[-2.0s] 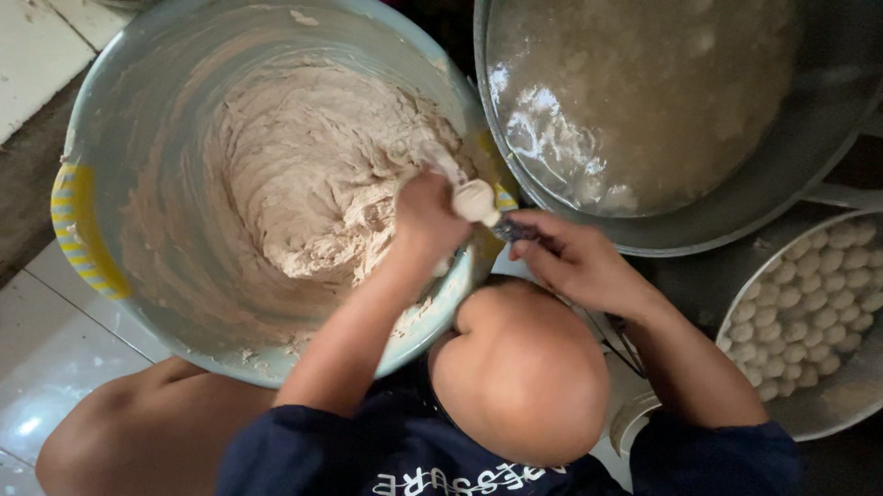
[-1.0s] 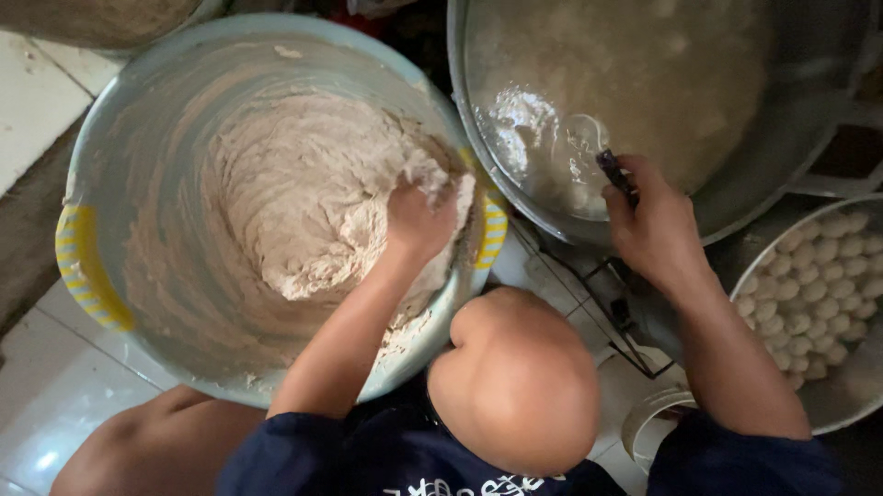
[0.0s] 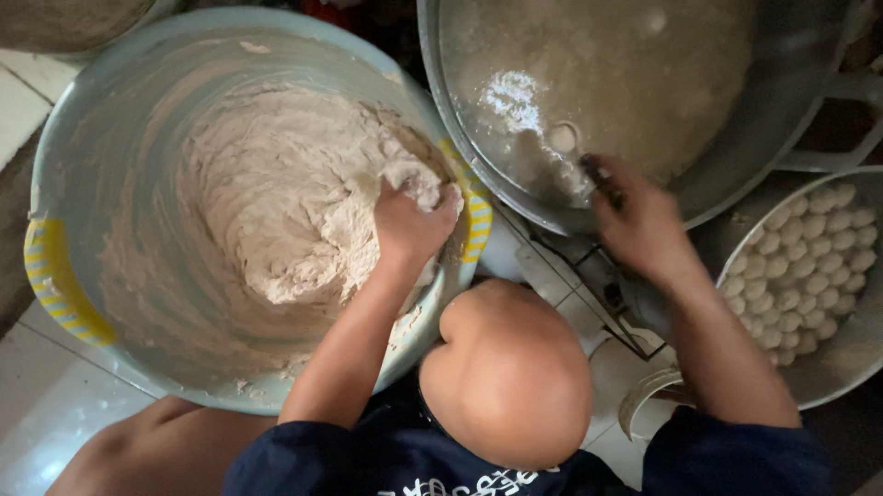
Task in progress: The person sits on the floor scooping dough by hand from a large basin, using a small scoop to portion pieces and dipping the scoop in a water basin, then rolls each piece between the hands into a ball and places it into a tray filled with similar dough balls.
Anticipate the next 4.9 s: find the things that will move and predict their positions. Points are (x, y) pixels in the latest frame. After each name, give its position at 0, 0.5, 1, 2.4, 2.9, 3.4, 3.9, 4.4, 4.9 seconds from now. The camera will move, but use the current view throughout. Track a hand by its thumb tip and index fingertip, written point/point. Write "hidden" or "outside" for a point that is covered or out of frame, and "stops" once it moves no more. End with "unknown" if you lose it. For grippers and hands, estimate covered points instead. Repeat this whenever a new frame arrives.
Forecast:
small white scoop with dark handle: (579, 157) (496, 196) (514, 159) (464, 166) (543, 72) (463, 176) (548, 49) (464, 173) (565, 4)
pale sticky dough: (315, 193) (307, 192) (317, 192) (303, 182) (303, 179) (305, 177) (304, 177) (309, 174) (328, 185)
left hand: (450, 185)/(433, 174) (466, 194)/(457, 193) (433, 213)/(387, 205) (446, 168)/(424, 160) (440, 155)/(426, 149) (446, 171)/(430, 164) (435, 154)/(418, 138) (456, 176)/(450, 167) (422, 268)/(377, 232)
right hand: (596, 194)/(599, 155) (521, 234)/(514, 198) (541, 183)/(526, 162) (501, 189)/(485, 167) (556, 110)/(557, 87) (493, 198)/(479, 172) (562, 83)/(560, 47) (496, 204)/(483, 168) (575, 48)/(570, 12)

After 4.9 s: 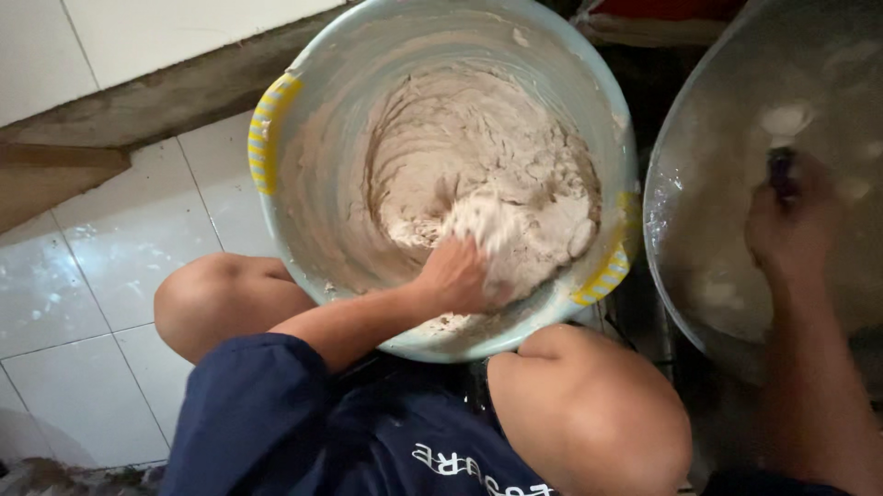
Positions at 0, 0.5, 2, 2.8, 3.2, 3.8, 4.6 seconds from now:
small white scoop with dark handle: (782, 149) (825, 146) (667, 210) (785, 230) (782, 239) (613, 276) (631, 269)
pale sticky dough: (480, 179) (472, 173) (474, 156) (473, 182) (473, 173) stops
left hand: (514, 292)/(491, 239) (599, 190)/(549, 162) (603, 200)/(591, 191) (601, 161)/(567, 136) (589, 214)/(582, 211) (590, 254)/(588, 241) (595, 248)/(592, 230)
right hand: (768, 190)/(781, 158) (809, 190)/(831, 177) (682, 246)/(684, 224) (769, 265)/(805, 235) (754, 274)/(758, 263) (623, 318)/(630, 285) (638, 305)/(642, 271)

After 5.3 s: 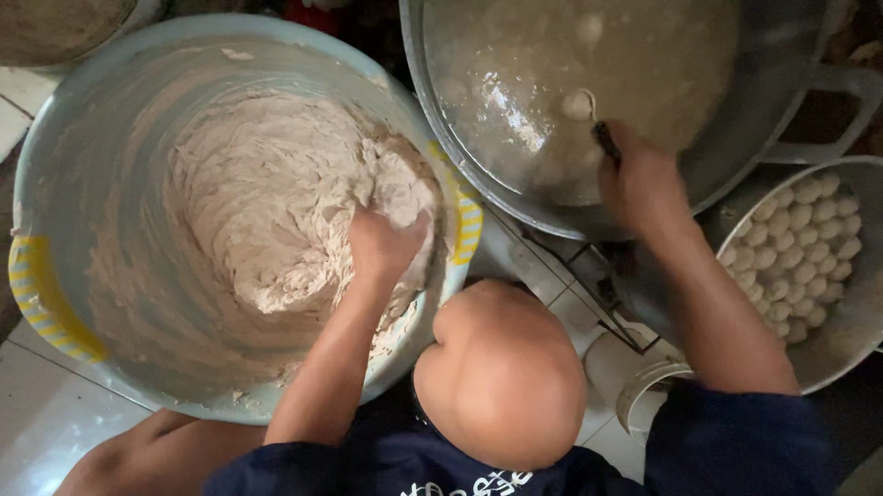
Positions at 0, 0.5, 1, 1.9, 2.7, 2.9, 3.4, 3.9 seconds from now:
small white scoop with dark handle: (597, 127) (542, 171) (473, 229) (340, 433) (381, 451) (585, 99) (586, 118) (478, 204)
pale sticky dough: (297, 204) (293, 204) (299, 205) (308, 209) (325, 209) (321, 220) (301, 203) (296, 193)
left hand: (426, 207)/(379, 186) (446, 196)/(427, 180) (448, 211)/(436, 207) (423, 223)/(380, 227) (357, 229)/(328, 215) (311, 233)/(275, 231) (424, 181)/(406, 170) (460, 199)/(448, 188)
right hand: (606, 161)/(609, 122) (561, 205)/(560, 186) (507, 255)/(490, 227) outside/(398, 386) outside/(454, 424) (585, 167)/(577, 127) (598, 164)/(598, 132) (507, 237)/(495, 201)

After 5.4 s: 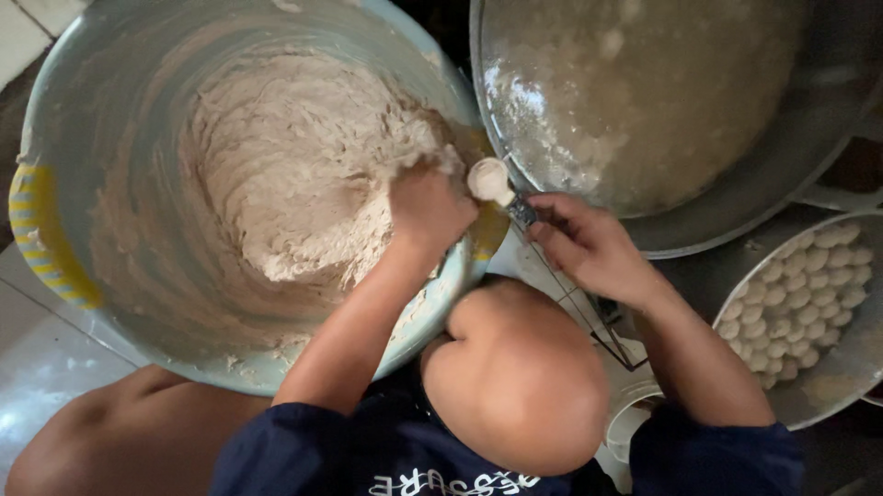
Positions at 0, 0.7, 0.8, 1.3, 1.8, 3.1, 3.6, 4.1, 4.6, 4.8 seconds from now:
small white scoop with dark handle: (509, 200) (517, 181) (498, 183) (501, 133) (589, 19) (570, 49) (464, 168) (540, 65) outside (513, 116)
pale sticky dough: (315, 168) (311, 159) (310, 160) (318, 175) (314, 165) (304, 158) (304, 157) (316, 165) (303, 160) (303, 155)
left hand: (463, 192)/(441, 182) (471, 172)/(460, 176) (470, 180)/(461, 178) (383, 100)/(311, 63) (436, 145)/(394, 119) (442, 133)/(427, 121) (453, 156)/(444, 150) (441, 168)/(383, 159) (453, 145)/(425, 132) (451, 143)/(430, 131)
right hand: (538, 231)/(526, 201) (544, 220)/(538, 188) (520, 221)/(517, 186) (523, 163)/(514, 139) (594, 59)/(612, 33) (582, 83)/(588, 54) (492, 200)/(488, 162) (552, 106)/(549, 75) (605, 48)/(618, 27) (536, 153)/(534, 134)

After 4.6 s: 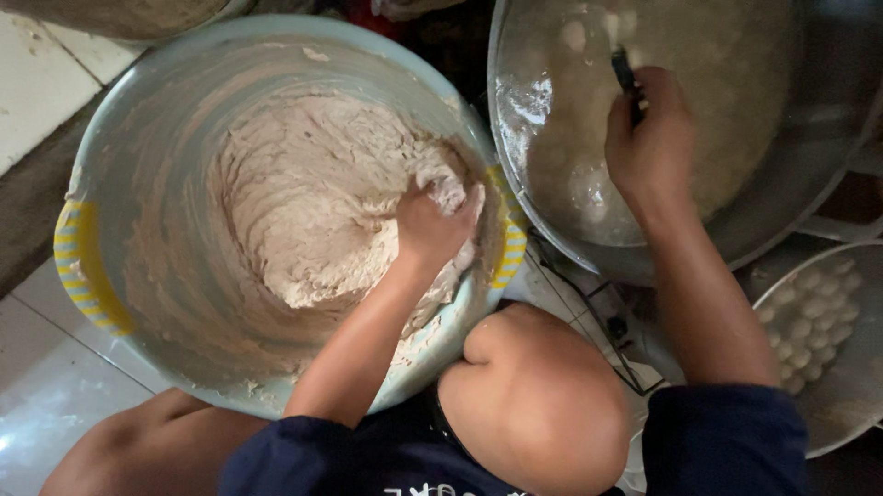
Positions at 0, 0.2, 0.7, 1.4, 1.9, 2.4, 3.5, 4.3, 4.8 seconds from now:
small white scoop with dark handle: (618, 55) (539, 165) (492, 218) (522, 194) (504, 217) (627, 87) (514, 241) (582, 222) (523, 249)
pale sticky dough: (338, 203) (339, 198) (340, 200) (337, 199) (340, 199) (350, 224) (349, 211) stops
left hand: (479, 188)/(452, 176) (478, 187)/(458, 175) (467, 203)/(459, 192) (481, 194)/(466, 193) (480, 215)/(460, 211) (287, 180)/(269, 193) (496, 223)/(485, 212) (495, 214)/(480, 215) (494, 239)/(474, 236)
right hand: (623, 102)/(635, 84) (561, 199)/(559, 181) (522, 253)/(514, 223) (548, 227)/(542, 187) (526, 244)/(511, 214) (634, 106)/(640, 78) (543, 277)/(537, 245) (591, 257)/(593, 226) (549, 284)/(532, 254)

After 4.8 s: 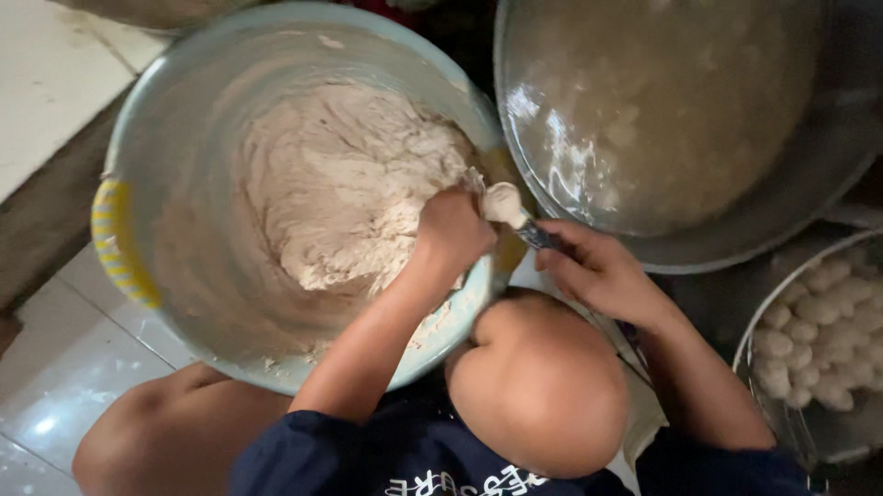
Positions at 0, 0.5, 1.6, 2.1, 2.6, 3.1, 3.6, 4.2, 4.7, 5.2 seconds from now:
small white scoop with dark handle: (523, 223) (448, 243) outside (388, 226) (671, 194) (557, 204) (519, 219) (636, 177) (515, 223) (651, 127)
pale sticky dough: (356, 186) (347, 213) (263, 284) (322, 246) (377, 208) (364, 186) (362, 183) (359, 185) (355, 184) (358, 192)
left hand: (496, 217)/(476, 214) (388, 267)/(389, 255) (321, 383)/(301, 359) (336, 294)/(307, 288) (327, 103)/(292, 91) (493, 188)/(472, 177) (491, 216)/(480, 195) (497, 194)/(482, 185) (487, 218)/(473, 207) (473, 195)/(429, 206)
right hand: (549, 258)/(533, 229) (479, 267)/(450, 228) outside (456, 296)/(425, 227) (681, 231)/(688, 199) (582, 237)/(575, 210) (545, 250)/(535, 218) (630, 216)/(633, 181) (538, 256)/(525, 228) (653, 164)/(669, 123)

